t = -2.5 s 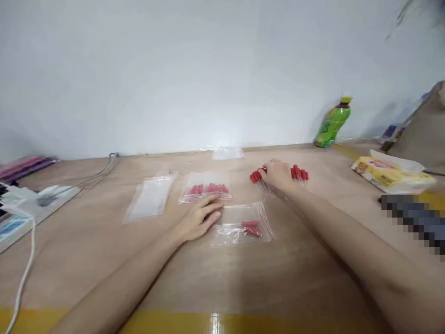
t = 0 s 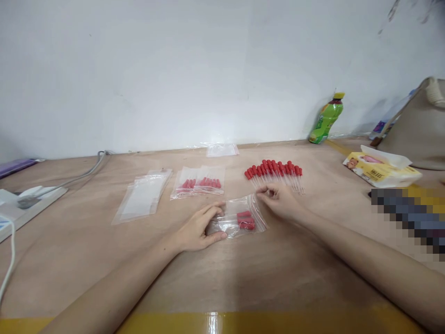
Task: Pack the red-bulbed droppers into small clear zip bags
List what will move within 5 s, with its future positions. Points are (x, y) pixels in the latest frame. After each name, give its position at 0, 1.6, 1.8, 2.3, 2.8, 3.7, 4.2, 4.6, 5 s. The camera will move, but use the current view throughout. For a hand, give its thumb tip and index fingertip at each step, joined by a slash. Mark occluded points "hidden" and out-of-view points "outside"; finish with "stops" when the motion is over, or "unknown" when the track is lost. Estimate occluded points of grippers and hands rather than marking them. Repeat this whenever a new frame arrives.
red-bulbed dropper: hidden (274, 186) (267, 193) (247, 213) (237, 214) hidden hidden hidden hidden
red-bulbed dropper: hidden hidden hidden hidden hidden hidden (272, 188) (269, 192) (264, 197)
left hand: (225, 236)/(226, 218) (225, 236)/(231, 216) (225, 235)/(231, 214) (226, 234)/(231, 210) (225, 234)/(231, 210) (224, 235)/(227, 216) (225, 235)/(229, 213) stops
right hand: (260, 194)/(257, 194) (283, 166)/(277, 163) (276, 181)/(273, 179) (259, 208)/(253, 207) (252, 207)/(250, 211) (251, 173)/(252, 173) (273, 174)/(280, 165) (274, 184)/(277, 181) (269, 191)/(275, 190)

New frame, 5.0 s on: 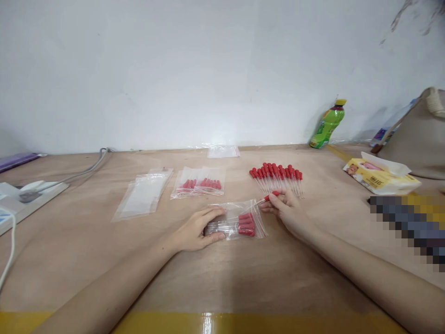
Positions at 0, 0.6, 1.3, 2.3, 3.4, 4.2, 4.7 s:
clear zip bag: (236, 220) (235, 218) (236, 217) (251, 202) (217, 177) stops
red-bulbed dropper: (264, 199) (244, 210) (235, 212) hidden hidden hidden hidden
left hand: (224, 236)/(229, 212) (224, 235)/(230, 211) (225, 235)/(232, 213) (216, 215)/(221, 201) unknown
right hand: (269, 194)/(275, 193) (252, 209)/(250, 207) (254, 197)/(253, 197) (263, 189)/(267, 192) (259, 176)/(260, 181) (256, 174)/(260, 177) (263, 178)/(265, 183)

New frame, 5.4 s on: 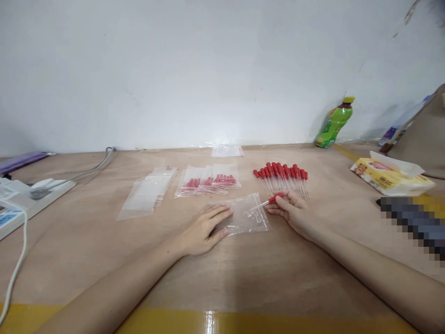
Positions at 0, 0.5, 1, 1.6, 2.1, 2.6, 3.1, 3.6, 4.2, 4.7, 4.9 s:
red-bulbed dropper: (266, 202) (257, 219) (256, 217) (248, 220) (246, 222) stops
red-bulbed dropper: hidden hidden hidden hidden hidden hidden hidden (261, 176) (281, 193) (272, 203) (260, 212)
right hand: (276, 197)/(276, 196) (267, 223)/(263, 220) (263, 219)/(261, 216) (256, 217)/(257, 217) (262, 209)/(269, 214) (271, 194)/(272, 197) (268, 166)/(272, 164) (262, 168)/(261, 167) (285, 180)/(292, 177) (279, 198)/(285, 197) (268, 213)/(270, 209)

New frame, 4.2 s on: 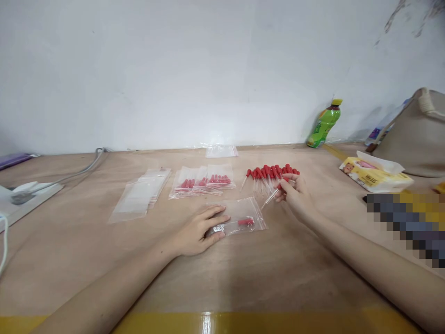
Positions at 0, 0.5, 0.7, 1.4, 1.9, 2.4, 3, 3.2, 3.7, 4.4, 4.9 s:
red-bulbed dropper: (274, 193) (266, 202) (254, 212) (236, 223) (236, 223) (236, 223) (236, 223) (236, 223) hidden hidden hidden
red-bulbed dropper: hidden hidden hidden hidden hidden (273, 193) (260, 209) (255, 215) (244, 217) (237, 218) (237, 218)
right hand: (278, 179)/(284, 177) (273, 197)/(278, 196) (263, 213)/(264, 209) (258, 206)/(258, 211) (264, 173)/(266, 178) (269, 190)/(277, 180) (267, 204)/(268, 204) (262, 218)/(258, 215) (254, 216)/(254, 218) (257, 174)/(259, 175) (259, 169)/(260, 165)

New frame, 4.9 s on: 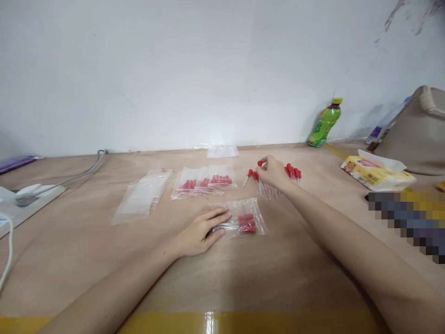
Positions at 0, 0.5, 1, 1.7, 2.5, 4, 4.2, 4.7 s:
red-bulbed dropper: (261, 172) (268, 196) (246, 212) (237, 214) (237, 214) hidden hidden hidden
red-bulbed dropper: hidden hidden hidden hidden (279, 185) (250, 206) (250, 205) (237, 208)
right hand: (260, 169)/(260, 165) (273, 191)/(279, 191) (257, 208)/(257, 209) (267, 175)/(272, 179) (273, 185)/(285, 170) (258, 208)/(251, 206) (255, 204)/(251, 201) (247, 203)/(253, 204)

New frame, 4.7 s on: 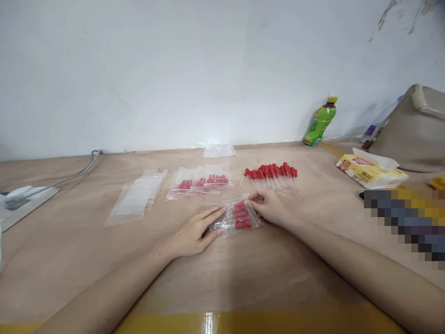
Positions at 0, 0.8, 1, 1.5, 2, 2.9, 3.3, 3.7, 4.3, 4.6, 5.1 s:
clear zip bag: (234, 214) (237, 214) (253, 190) (221, 175) stops
clear zip bag: hidden hidden hidden (136, 196) (138, 193) (220, 216) (222, 214) stops
red-bulbed dropper: (243, 177) (243, 177) (243, 177) (244, 178) (244, 178) (265, 189) (257, 197) (243, 209) (242, 215) (238, 216) (236, 214)
left hand: (220, 231)/(229, 210) (219, 228)/(225, 206) (203, 205)/(203, 188) (151, 193)/(138, 195) (151, 191)/(149, 198) (222, 242)/(234, 221) (226, 246)/(239, 226) (227, 249)/(240, 223) (215, 232)/(223, 210) stops
right hand: (244, 202)/(249, 203) (246, 207)/(249, 210) (264, 178)/(260, 181) (228, 173)/(230, 173) (246, 174)/(247, 174) (261, 183)/(274, 172) (260, 192)/(263, 189) (252, 215)/(252, 209) (248, 215)/(246, 212) (248, 212)/(249, 207) (245, 205)/(250, 210)

